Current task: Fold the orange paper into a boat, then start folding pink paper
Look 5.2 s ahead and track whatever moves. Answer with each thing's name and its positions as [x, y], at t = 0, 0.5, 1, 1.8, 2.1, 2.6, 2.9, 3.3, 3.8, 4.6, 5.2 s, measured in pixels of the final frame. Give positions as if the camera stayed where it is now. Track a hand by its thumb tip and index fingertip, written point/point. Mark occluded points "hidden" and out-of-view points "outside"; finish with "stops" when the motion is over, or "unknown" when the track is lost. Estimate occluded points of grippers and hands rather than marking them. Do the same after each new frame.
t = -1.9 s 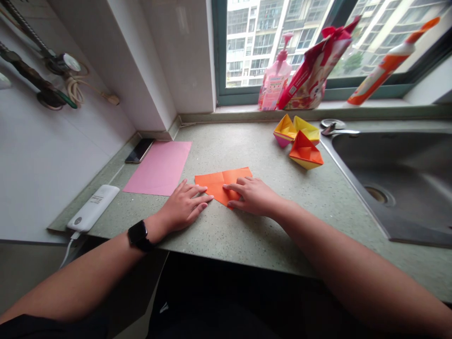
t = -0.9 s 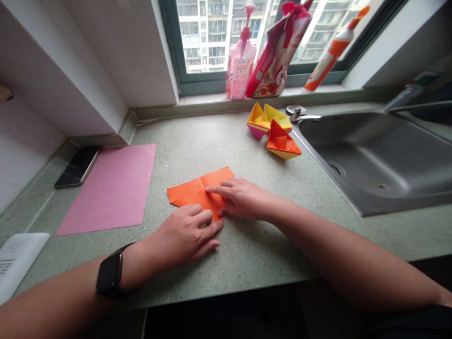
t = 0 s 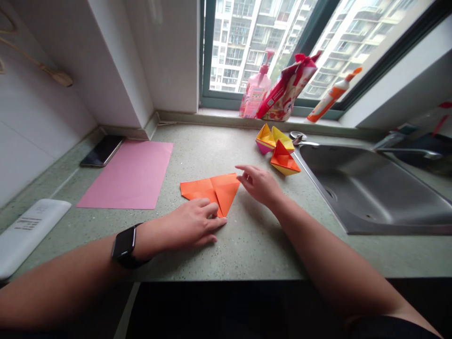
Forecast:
left hand: [217, 241]/[225, 224] [209, 222]/[202, 223] [181, 188]/[172, 197] [213, 232]/[224, 217] [214, 230]/[220, 219] [207, 214]/[210, 201] [202, 200]/[209, 198] [200, 195]/[212, 197] [210, 214]/[212, 195] [204, 207]/[209, 208] [205, 207]/[210, 202]
right hand: [238, 178]/[233, 170] [223, 206]/[218, 206] [223, 206]/[217, 206] [220, 195]/[211, 190] [227, 190]/[223, 187] [228, 197]/[224, 194] [233, 186]/[228, 184] [227, 194]/[216, 193] [224, 202]/[216, 200] [222, 207]/[213, 197] [223, 200]/[214, 200]

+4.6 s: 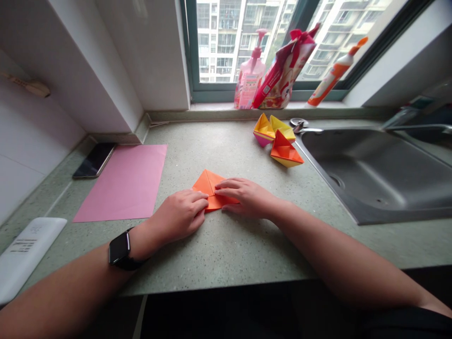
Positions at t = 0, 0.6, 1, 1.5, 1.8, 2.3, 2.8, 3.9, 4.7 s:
orange paper sheet: [210, 193] [210, 194] [211, 198] [211, 206] [211, 205] [211, 205] [215, 204] stops
left hand: [203, 210]/[208, 211] [204, 210]/[209, 204] [203, 211]/[208, 210] [194, 212]/[192, 220] [195, 209]/[187, 215] [195, 205]/[194, 199] [210, 201]/[214, 193] [213, 200]/[214, 195] [204, 208]/[213, 207]
right hand: [223, 208]/[212, 198] [223, 200]/[214, 200] [222, 208]/[217, 211] [227, 209]/[226, 214] [228, 203]/[233, 210] [225, 198]/[233, 204] [224, 198]/[227, 201] [222, 196]/[224, 199] [221, 195]/[223, 197]

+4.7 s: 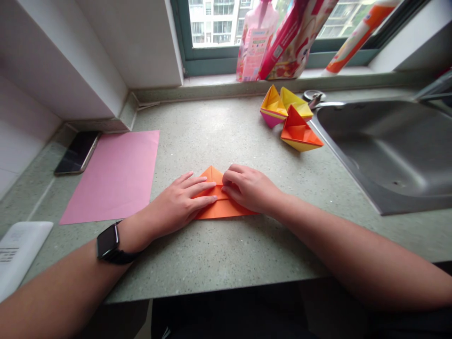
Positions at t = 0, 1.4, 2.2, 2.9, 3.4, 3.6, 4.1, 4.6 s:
left hand: [205, 203]/[215, 201] [204, 211]/[218, 201] [212, 216]/[221, 203] [222, 223]/[223, 204] [187, 206]/[182, 210] [170, 206]/[164, 210] [217, 223]/[219, 202] [215, 218]/[219, 207]
right hand: [224, 186]/[225, 189] [225, 189]/[223, 194] [238, 207]/[241, 212] [235, 206]/[240, 214] [237, 205]/[246, 217] [237, 205]/[247, 217] [238, 205]/[241, 214] [226, 207]/[223, 208]

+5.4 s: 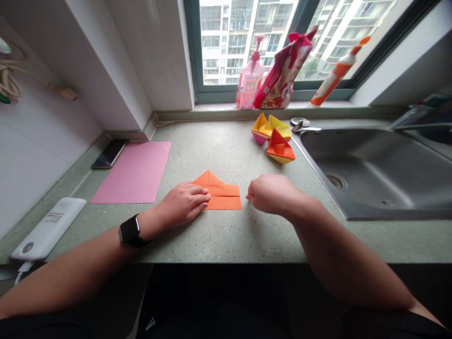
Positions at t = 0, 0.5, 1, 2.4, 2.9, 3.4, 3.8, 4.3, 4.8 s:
orange paper sheet: [211, 193] [208, 191] [206, 193] [211, 190] [220, 162] [220, 169] [215, 176] [215, 179] [214, 185]
left hand: [207, 204]/[211, 203] [198, 201]/[201, 202] unknown
right hand: [250, 197]/[252, 204] [217, 195]/[219, 202] [217, 195]/[222, 203] [232, 160]/[224, 160] [223, 171]/[216, 168] [233, 171]/[224, 165] [218, 191]/[214, 186] [224, 191]/[219, 193] [232, 188]/[221, 184]

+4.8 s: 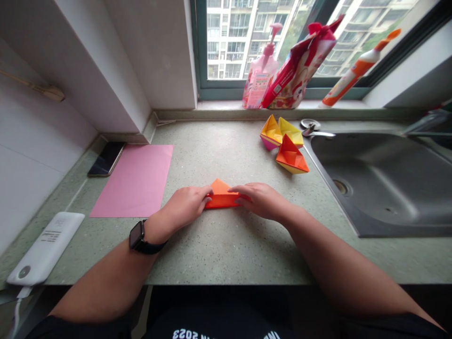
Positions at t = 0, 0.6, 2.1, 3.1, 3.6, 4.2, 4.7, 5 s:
left hand: [207, 198]/[211, 200] [208, 192]/[214, 191] [232, 225]/[236, 198] [232, 221]/[239, 200] stops
right hand: [239, 199]/[228, 194] [237, 193]/[230, 187] [243, 194]/[235, 182] [245, 192]/[239, 179] [244, 192]/[240, 179] [246, 199]/[241, 178] [249, 197]/[240, 179] [247, 202]/[240, 179]

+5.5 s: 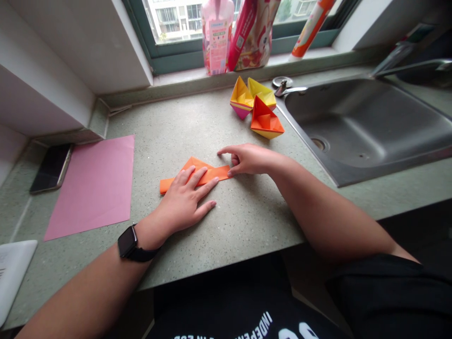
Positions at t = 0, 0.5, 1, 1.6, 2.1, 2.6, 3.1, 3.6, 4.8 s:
orange paper sheet: [196, 174] [196, 174] [197, 173] [200, 175] [200, 175] [198, 176] [197, 175] [195, 175] [186, 179]
left hand: [214, 203]/[216, 180] [214, 202]/[216, 180] [208, 196]/[211, 178] [189, 179]/[186, 183] [189, 180]/[180, 187] [190, 182]/[183, 187] [188, 181]/[180, 186] [187, 182]/[180, 185] [178, 189]/[170, 191]
right hand: [228, 176]/[217, 157] [227, 179]/[217, 157] [218, 180]/[215, 156] [224, 177]/[219, 155] [225, 178]/[220, 155] [226, 178]/[227, 174] [215, 181]/[225, 174] [209, 182]/[213, 179] [182, 192]/[200, 184]

